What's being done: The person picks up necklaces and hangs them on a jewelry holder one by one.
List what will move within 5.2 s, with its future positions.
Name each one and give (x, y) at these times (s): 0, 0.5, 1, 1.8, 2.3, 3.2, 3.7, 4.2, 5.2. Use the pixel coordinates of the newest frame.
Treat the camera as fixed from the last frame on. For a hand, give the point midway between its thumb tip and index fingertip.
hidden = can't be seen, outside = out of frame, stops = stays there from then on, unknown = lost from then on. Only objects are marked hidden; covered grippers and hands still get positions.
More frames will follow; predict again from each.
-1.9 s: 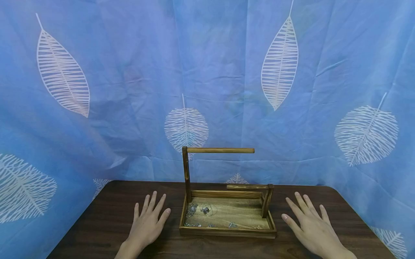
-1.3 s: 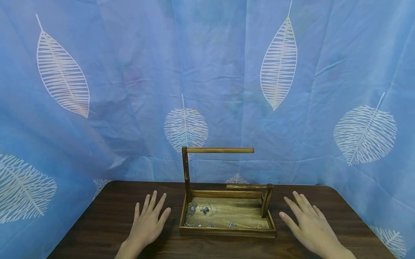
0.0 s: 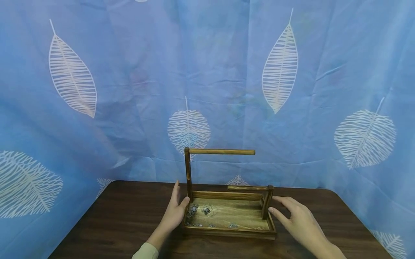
left hand: (188, 188) (193, 192) (191, 195) stops
right hand: (275, 203) (266, 210) (260, 220) (262, 229) (269, 227) (264, 226) stops

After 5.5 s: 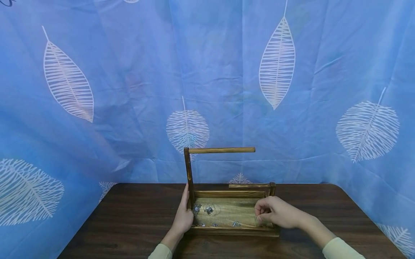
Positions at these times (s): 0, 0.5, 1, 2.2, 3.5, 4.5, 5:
thin gold chain necklace: (257, 223) (247, 216) (236, 202) (214, 194) (220, 193) (219, 192) (223, 193)
right hand: (262, 219) (253, 202) (245, 184) (221, 169) stops

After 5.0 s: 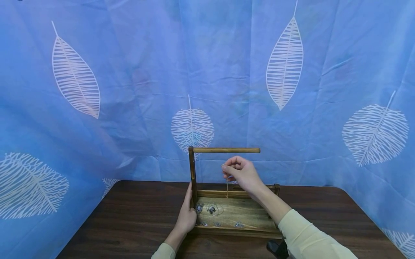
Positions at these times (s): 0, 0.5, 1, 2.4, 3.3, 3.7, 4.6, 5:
thin gold chain necklace: (228, 193) (228, 193) (225, 194) (229, 193) (223, 192) (226, 192) (237, 192) (247, 193)
right hand: (228, 167) (227, 172) (228, 173) (230, 171) (230, 165) (231, 164) (242, 167) (249, 166)

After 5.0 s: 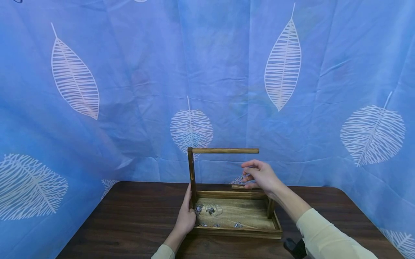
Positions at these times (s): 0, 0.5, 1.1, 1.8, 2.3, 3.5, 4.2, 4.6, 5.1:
thin gold chain necklace: (246, 194) (256, 195) (266, 196) (269, 201) stops
right hand: (248, 167) (260, 169) (271, 171) (279, 181) (280, 189) (238, 218) (238, 225) (240, 226) (241, 227)

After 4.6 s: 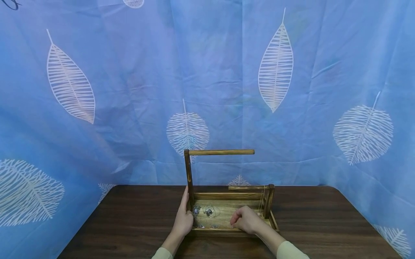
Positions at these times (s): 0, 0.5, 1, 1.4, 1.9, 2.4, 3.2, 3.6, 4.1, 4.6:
thin silver chain necklace: (233, 227) (234, 227) (234, 227) (235, 227) (234, 227) (232, 225) (221, 223) (216, 217) (213, 213) (211, 206)
right hand: (237, 227) (238, 227) (239, 226) (240, 225) (236, 224) (234, 221) (220, 215) (216, 205) (209, 191) (206, 178)

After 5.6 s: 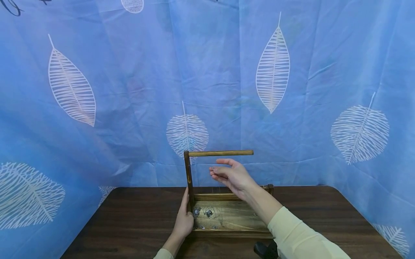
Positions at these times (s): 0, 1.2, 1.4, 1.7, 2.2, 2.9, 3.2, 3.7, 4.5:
thin silver chain necklace: (219, 200) (240, 201) (245, 201) (254, 201) (256, 205) (254, 206) (252, 206) (252, 207) (253, 200)
right hand: (220, 165) (251, 166) (253, 168) (259, 169) (264, 178) (260, 198) (258, 201) (258, 205) (244, 197)

